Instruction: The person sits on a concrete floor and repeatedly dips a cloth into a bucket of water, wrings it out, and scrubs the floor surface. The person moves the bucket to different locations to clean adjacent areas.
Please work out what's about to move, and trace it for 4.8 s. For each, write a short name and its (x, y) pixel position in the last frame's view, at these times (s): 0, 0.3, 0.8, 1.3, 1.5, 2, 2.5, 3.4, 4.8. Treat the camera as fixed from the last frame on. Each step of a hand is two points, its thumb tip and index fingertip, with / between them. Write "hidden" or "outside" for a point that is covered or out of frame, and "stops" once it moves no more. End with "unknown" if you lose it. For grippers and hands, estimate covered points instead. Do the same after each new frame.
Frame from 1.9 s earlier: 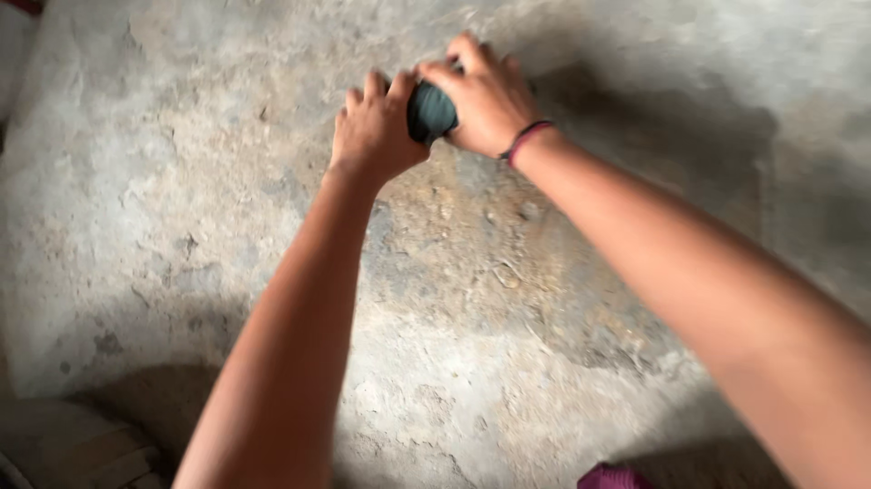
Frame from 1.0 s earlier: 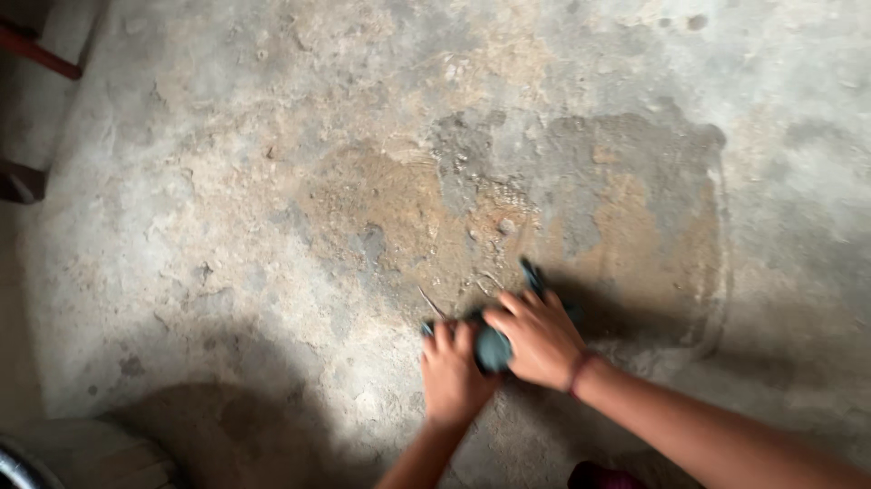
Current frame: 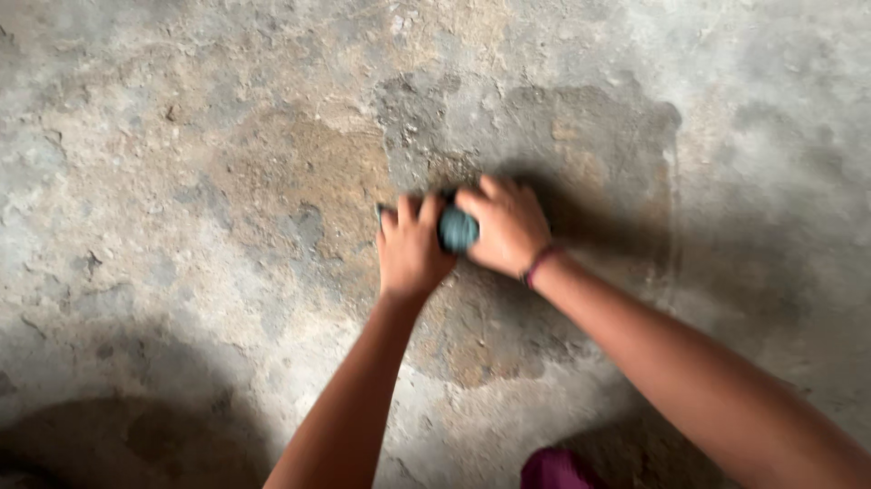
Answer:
teal cleaning cloth: (459, 230) (524, 380) (694, 226) (689, 251) (677, 340) (722, 360) (736, 200) (779, 353) (367, 369)
left hand: (444, 249)/(440, 200) (507, 397)/(510, 348) (660, 229)/(697, 189) (665, 271)/(686, 217) (643, 357)/(672, 310) (687, 361)/(730, 334) (695, 208)/(735, 169) (737, 356)/(785, 330) (383, 401)/(340, 365)
right hand: (466, 238)/(464, 209) (526, 386)/(527, 348) (686, 242)/(709, 207) (681, 268)/(702, 228) (663, 356)/(690, 317) (705, 371)/(747, 344) (725, 205)/(756, 181) (776, 359)/(799, 336) (382, 349)/(358, 347)

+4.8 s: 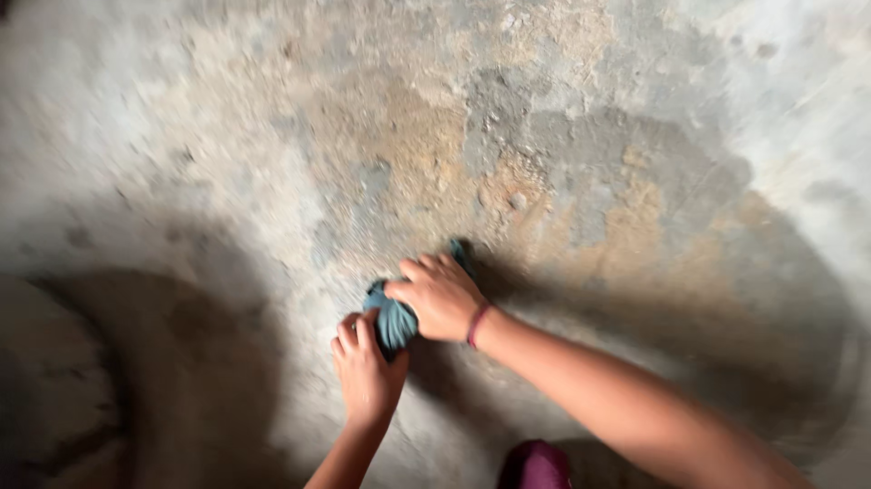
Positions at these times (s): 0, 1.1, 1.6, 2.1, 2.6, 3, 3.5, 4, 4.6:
teal cleaning cloth: (395, 321) (291, 146) (279, 289) (190, 351) (134, 368) (78, 405) outside outside outside
large black plastic bucket: (48, 391) outside outside outside outside outside outside stops
left hand: (399, 355)/(372, 310) (267, 155)/(274, 133) (257, 290)/(270, 261) (175, 357)/(188, 332) (122, 379)/(129, 352) (70, 422)/(69, 393) outside outside outside
right hand: (414, 306)/(393, 298) (302, 155)/(298, 133) (286, 294)/(294, 271) (199, 368)/(206, 341) (145, 386)/(146, 354) (97, 422)/(97, 390) outside outside outside

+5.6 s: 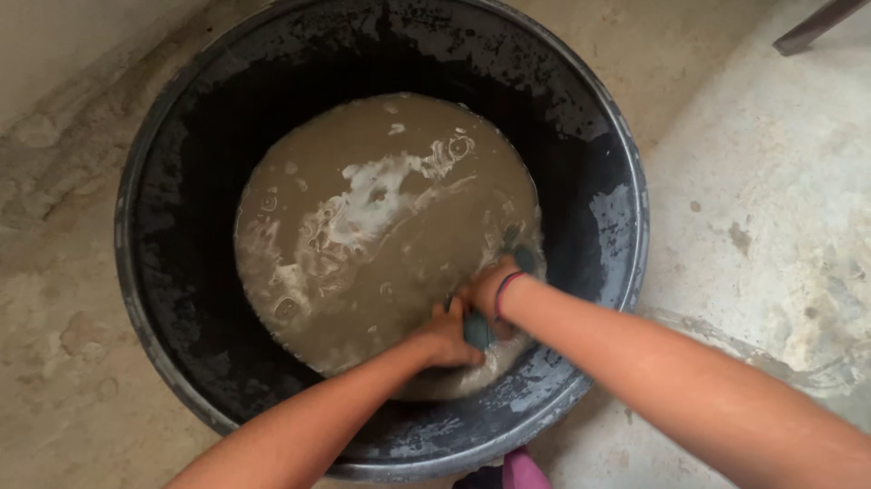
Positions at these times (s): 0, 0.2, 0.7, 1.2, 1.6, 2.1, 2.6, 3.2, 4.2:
teal cleaning cloth: (479, 323) (470, 340) (447, 252) (478, 312) (472, 295) (481, 336) (419, 235) (396, 237) outside
left hand: (476, 359)/(461, 303) (472, 362)/(462, 323) (445, 272)/(411, 231) (480, 352)/(463, 301) (446, 281)/(419, 255) (441, 254)/(456, 268) (347, 198)/(395, 187) (338, 220)/(366, 211) outside
right hand: (511, 336)/(466, 305) (499, 349)/(474, 318) (474, 276)/(448, 213) (517, 336)/(477, 301) (481, 273)/(474, 232) (455, 322)/(468, 273) (411, 239)/(437, 165) (435, 212)/(426, 227) outside

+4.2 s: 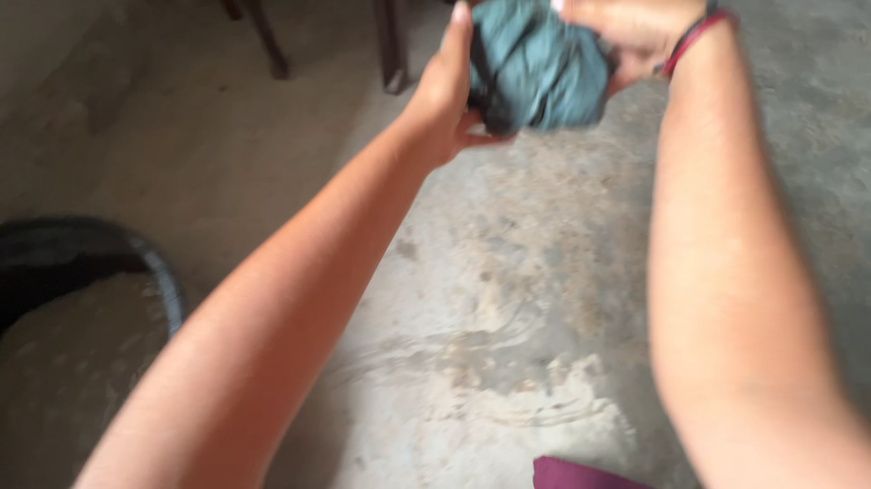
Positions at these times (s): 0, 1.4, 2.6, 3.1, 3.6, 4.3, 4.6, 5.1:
teal cleaning cloth: (536, 65) (520, 287) (455, 286) (514, 213) (544, 187) (622, 226) (620, 167) (616, 214)
left hand: (461, 22)/(474, 59) (521, 306)/(510, 260) (460, 292)/(447, 276) (517, 227)/(500, 200) (549, 197)/(532, 175) (619, 239)/(608, 201) (621, 182)/(611, 151) (620, 229)/(619, 197)
right hand: (558, 14)/(547, 28) (527, 306)/(519, 261) (472, 291)/(462, 270) (533, 213)/(521, 197) (552, 201)/(545, 185) (635, 239)/(627, 213) (618, 182)/(621, 158) (620, 231)/(618, 215)

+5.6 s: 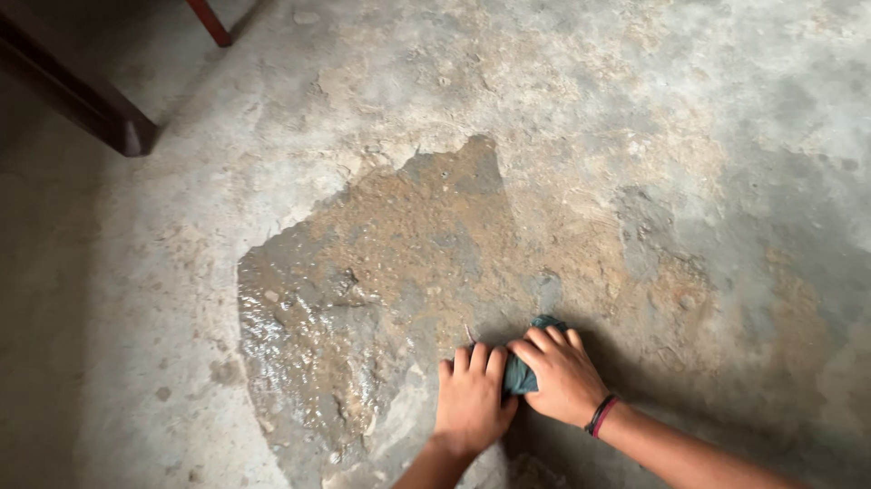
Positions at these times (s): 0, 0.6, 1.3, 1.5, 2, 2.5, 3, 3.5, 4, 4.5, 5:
teal cleaning cloth: (519, 371) (518, 151) (518, 211) (519, 284) (354, 417) (177, 346) outside (231, 323) (213, 366) (211, 445) (153, 315)
left hand: (513, 402)/(500, 348) (511, 168)/(507, 131) (522, 226)/(510, 192) (521, 311)/(508, 269) (363, 441)/(341, 393) (192, 355)/(163, 336) outside (247, 334)/(206, 315) (211, 367)/(190, 354) (228, 448)/(184, 436) (163, 326)/(134, 308)
right hand: (528, 383)/(513, 347) (524, 165)/(524, 137) (522, 220)/(520, 200) (529, 296)/(522, 265) (375, 414)/(356, 386) (209, 347)/(183, 320) outside/(329, 486) (254, 323)/(223, 303) (213, 355)/(199, 334) (230, 419)/(198, 417) (171, 313)/(142, 297)

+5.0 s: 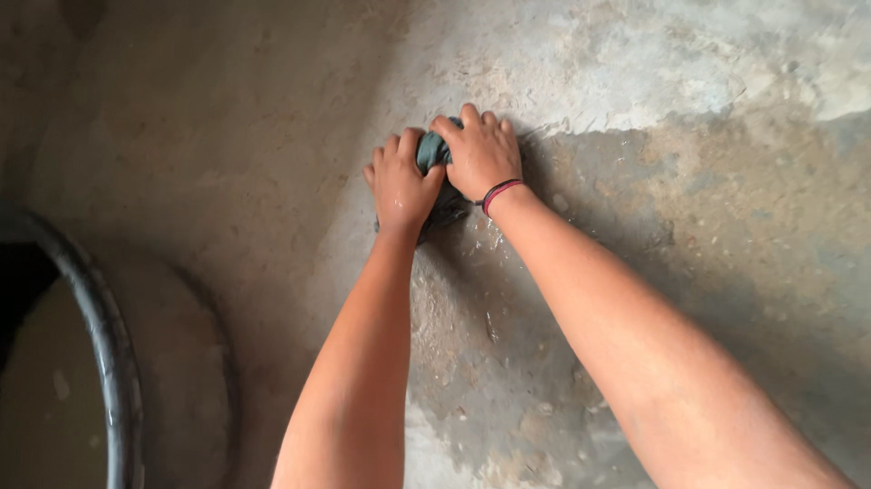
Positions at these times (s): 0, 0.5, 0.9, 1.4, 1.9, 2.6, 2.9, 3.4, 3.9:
teal cleaning cloth: (434, 159) (579, 437) (656, 461) (651, 334) outside (53, 434) (167, 422) (218, 474) (64, 416)
left hand: (436, 176)/(422, 142) (584, 458)/(562, 420) (656, 469)/(652, 429) (654, 355)/(639, 312) outside/(574, 446) (51, 456)/(20, 420) (175, 465)/(154, 409) (178, 456)/(231, 438) (35, 463)/(18, 420)
right hand: (449, 165)/(435, 135) (609, 437)/(575, 397) (673, 461)/(663, 414) (677, 343)/(665, 304) outside/(598, 447) (86, 428)/(38, 401) (189, 439)/(166, 394) (217, 479)/(253, 424) (125, 394)/(76, 382)

